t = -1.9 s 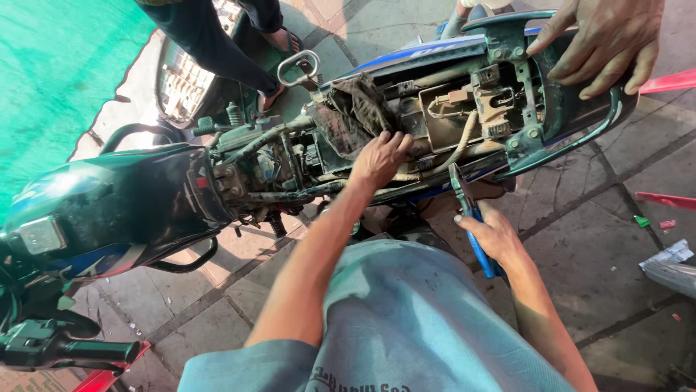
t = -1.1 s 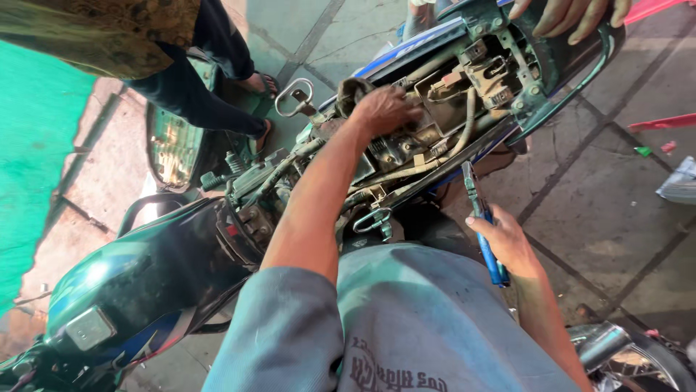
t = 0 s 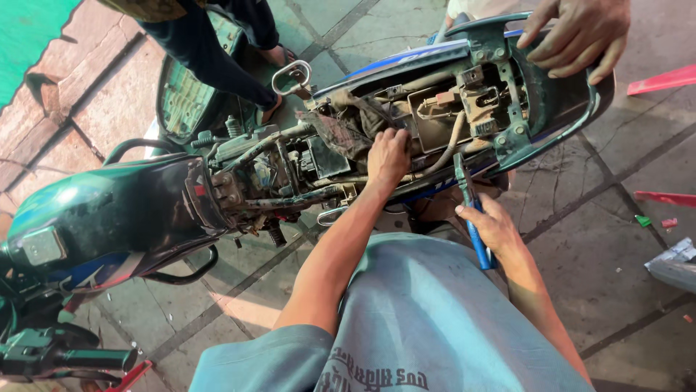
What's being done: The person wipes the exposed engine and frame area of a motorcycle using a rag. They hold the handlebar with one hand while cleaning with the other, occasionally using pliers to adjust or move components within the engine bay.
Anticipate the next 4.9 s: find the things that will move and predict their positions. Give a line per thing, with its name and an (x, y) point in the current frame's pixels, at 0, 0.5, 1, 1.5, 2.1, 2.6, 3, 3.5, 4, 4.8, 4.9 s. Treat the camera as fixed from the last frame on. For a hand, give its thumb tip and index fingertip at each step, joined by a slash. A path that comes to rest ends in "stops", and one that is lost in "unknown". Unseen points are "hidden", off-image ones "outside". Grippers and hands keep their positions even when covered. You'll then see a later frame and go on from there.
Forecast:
dirty brown rag: (353, 123) (364, 119) (361, 119) (362, 119) (366, 120) (367, 115) (365, 115) (368, 114) (368, 110) (369, 92) (383, 98)
blue-handled pliers: (472, 210) (467, 216) (465, 218) (430, 197) (430, 191) (428, 186) (431, 184) (455, 184) (459, 183) (475, 240) (473, 238)
left hand: (407, 143)/(408, 133) (405, 153)/(420, 137) (397, 156)/(402, 147) (393, 170)/(398, 132) (374, 180)/(362, 143) (387, 173)/(377, 135) (400, 175)/(386, 135) (398, 172)/(386, 134) (398, 170)/(388, 129) (373, 97)/(367, 86) (403, 128)/(408, 101)
right hand: (459, 207)/(465, 207) (453, 213)/(464, 217) (454, 215)/(464, 217) (417, 194)/(434, 187) (415, 181)/(425, 196) (416, 173)/(423, 189) (425, 172)/(431, 189) (432, 175)/(446, 189) (430, 183)/(434, 182) (467, 230)/(466, 237) (463, 228)/(464, 237)

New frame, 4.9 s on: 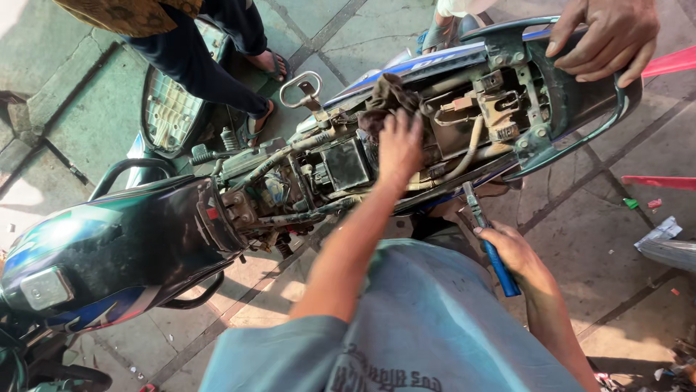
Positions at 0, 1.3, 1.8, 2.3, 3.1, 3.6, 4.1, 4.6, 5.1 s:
dirty brown rag: (391, 105) (333, 144) (489, 187) hidden hidden (455, 151) (442, 95) (423, 109) (422, 100)
blue-handled pliers: (488, 240) (373, 155) (391, 165) (379, 181) stops
left hand: (413, 134)/(418, 107) (319, 146)/(322, 126) (388, 155)/(377, 124) (380, 184)/(379, 155) (380, 178)/(381, 146) (381, 179)/(383, 147) (378, 186)/(386, 149) (375, 184)/(384, 149) (376, 180)/(383, 147)
right hand: (478, 230)/(478, 238) (376, 170)/(387, 131) (500, 184)/(504, 147) (531, 148)/(542, 125) (499, 141)/(490, 119) (471, 130)/(472, 111) (431, 120)/(423, 108) (418, 102)/(414, 97) (415, 107)/(419, 96)

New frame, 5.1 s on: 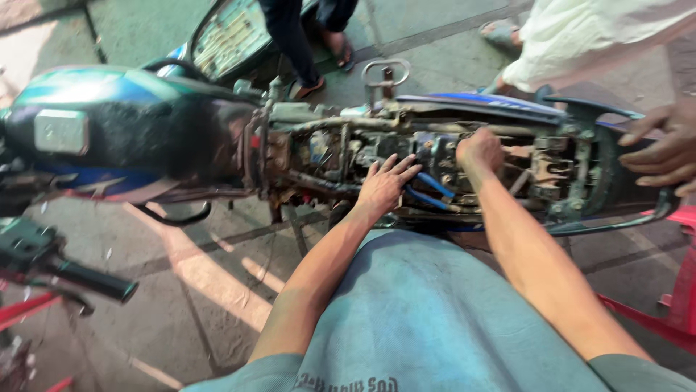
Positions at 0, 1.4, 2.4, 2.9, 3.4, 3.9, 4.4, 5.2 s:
dirty brown rag: (474, 139) (495, 147) (533, 142) (452, 179) (447, 183) (462, 153) (467, 149) (454, 170)
right hand: (466, 142)/(473, 135) (503, 132)/(501, 122) (534, 140)/(528, 126) (455, 189)/(456, 177) (452, 191)/(444, 174) (455, 173)/(457, 140) (449, 170)/(458, 141) (448, 190)/(455, 159)

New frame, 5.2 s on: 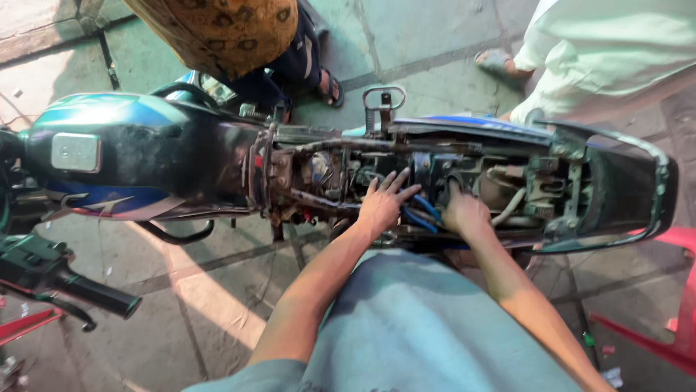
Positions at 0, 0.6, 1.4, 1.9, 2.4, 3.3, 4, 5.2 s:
dirty brown rag: (451, 189) (481, 191) (502, 259) (501, 263) (509, 258) (502, 226) (437, 216) (477, 174)
left hand: (395, 212)/(419, 185) (391, 212)/(418, 186) (464, 193)/(469, 179) (466, 177)/(465, 173) (440, 198)/(437, 199) (247, 293)/(242, 296) (432, 202)/(429, 187) (481, 178)/(488, 161)
right hand: (446, 209)/(452, 179) (467, 201)/(481, 202) (515, 255)/(518, 246) (510, 259)/(515, 247) (519, 253)/(518, 239) (511, 222)/(513, 213) (460, 209)/(454, 195) (495, 176)/(502, 171)

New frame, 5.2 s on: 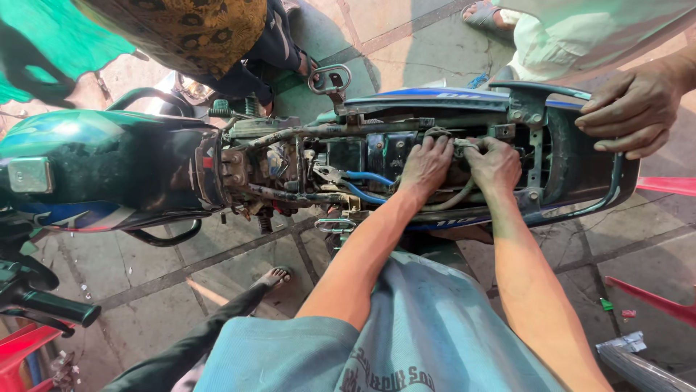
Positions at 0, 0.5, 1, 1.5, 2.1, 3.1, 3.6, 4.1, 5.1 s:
dirty brown rag: (444, 147) (446, 164) (441, 149) (434, 157) (442, 161) (442, 148) (449, 170) (446, 143) (620, 358)
left hand: (448, 152)/(454, 133) (445, 181)/(443, 165) (445, 161)/(450, 121) (433, 164)/(453, 142) (441, 174)/(458, 152) (454, 150)/(448, 123) (456, 176)/(448, 149) (456, 140)/(443, 121) (492, 248)/(477, 243)
right hand: (466, 147)/(475, 141) (460, 144)/(469, 141) (462, 143)/(468, 138) (460, 146)/(467, 138) (458, 145)/(466, 136) (460, 146)/(468, 136) (459, 145)/(466, 137) (463, 144)/(467, 140) (597, 354)/(610, 337)

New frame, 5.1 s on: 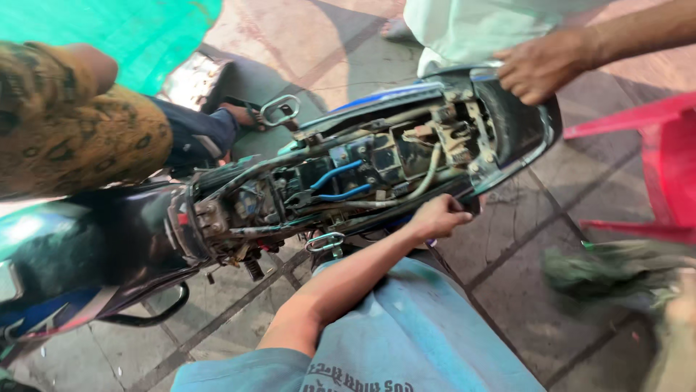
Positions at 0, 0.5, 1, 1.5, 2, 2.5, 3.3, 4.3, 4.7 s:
dirty brown rag: (609, 272) (569, 302) (535, 327) (460, 231) (578, 186) (508, 108) (509, 206) (404, 117) (410, 125)
left hand: (471, 216)/(457, 217) (448, 211)/(436, 208) (451, 226)/(444, 198) (465, 186)/(473, 178) (452, 188)/(460, 174) (362, 214)/(363, 206) (344, 221)/(339, 209) (311, 243)/(305, 232) (309, 245)/(299, 233)
right hand: (590, 276)/(594, 258) (497, 111)/(498, 104) (543, 259)/(546, 252) (512, 233)/(506, 217) (581, 188)/(585, 165) (503, 105)/(508, 83) (523, 211)/(538, 195) (400, 153)/(397, 143) (383, 169)/(395, 130)

